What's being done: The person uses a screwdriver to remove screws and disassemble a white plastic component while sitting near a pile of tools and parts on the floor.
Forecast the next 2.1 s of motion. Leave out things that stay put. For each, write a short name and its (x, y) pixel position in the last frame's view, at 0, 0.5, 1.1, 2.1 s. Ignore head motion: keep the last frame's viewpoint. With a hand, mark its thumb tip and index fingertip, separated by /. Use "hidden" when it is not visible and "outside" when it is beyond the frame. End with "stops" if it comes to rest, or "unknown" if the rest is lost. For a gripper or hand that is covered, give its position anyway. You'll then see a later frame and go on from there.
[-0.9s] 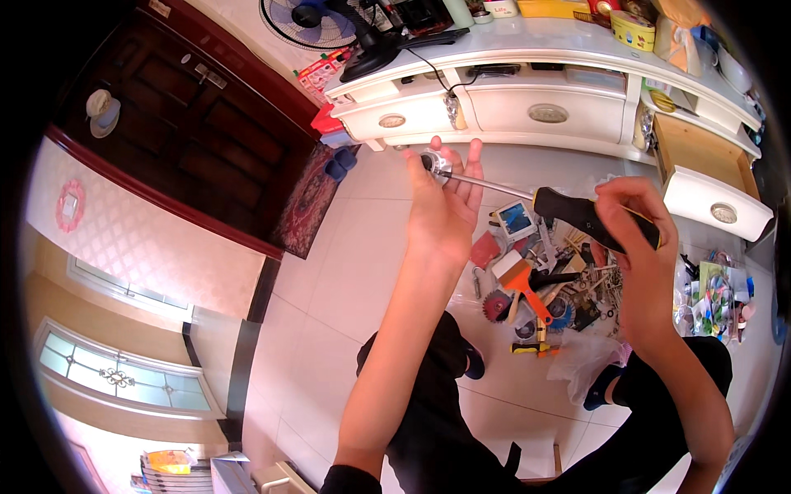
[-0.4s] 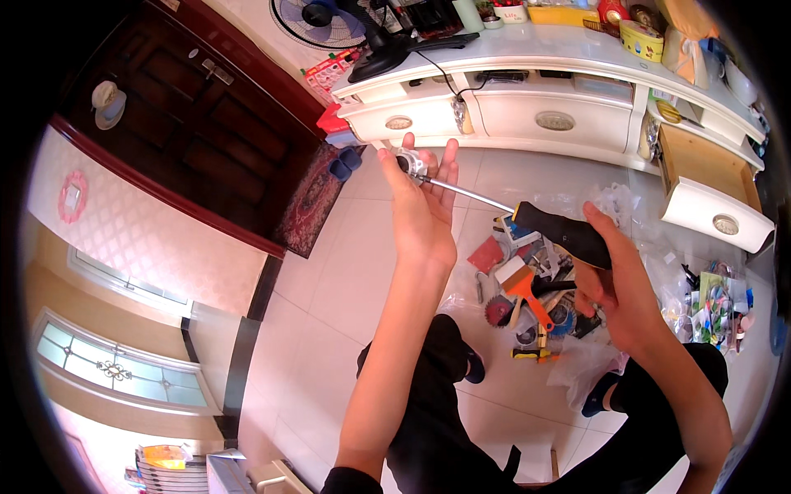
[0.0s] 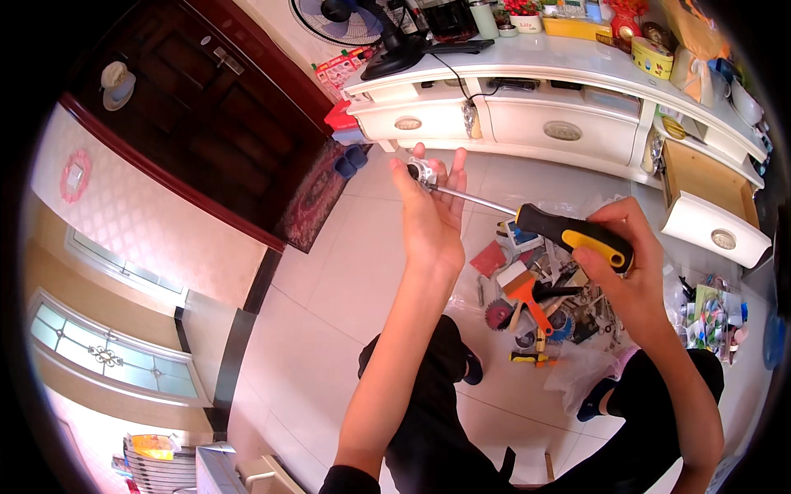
black and yellow screwdriver: (535, 220) (547, 218) (563, 219) (562, 214)
small white plastic component with metal parts: (423, 173) (447, 183) (452, 179) (453, 181)
left hand: (391, 160)/(424, 150) (425, 167)/(452, 154) (438, 162)/(466, 152) (440, 160)/(474, 148)
right hand: (575, 251)/(597, 233) (593, 243)/(606, 211) (617, 251)/(627, 217) (620, 251)/(632, 214)

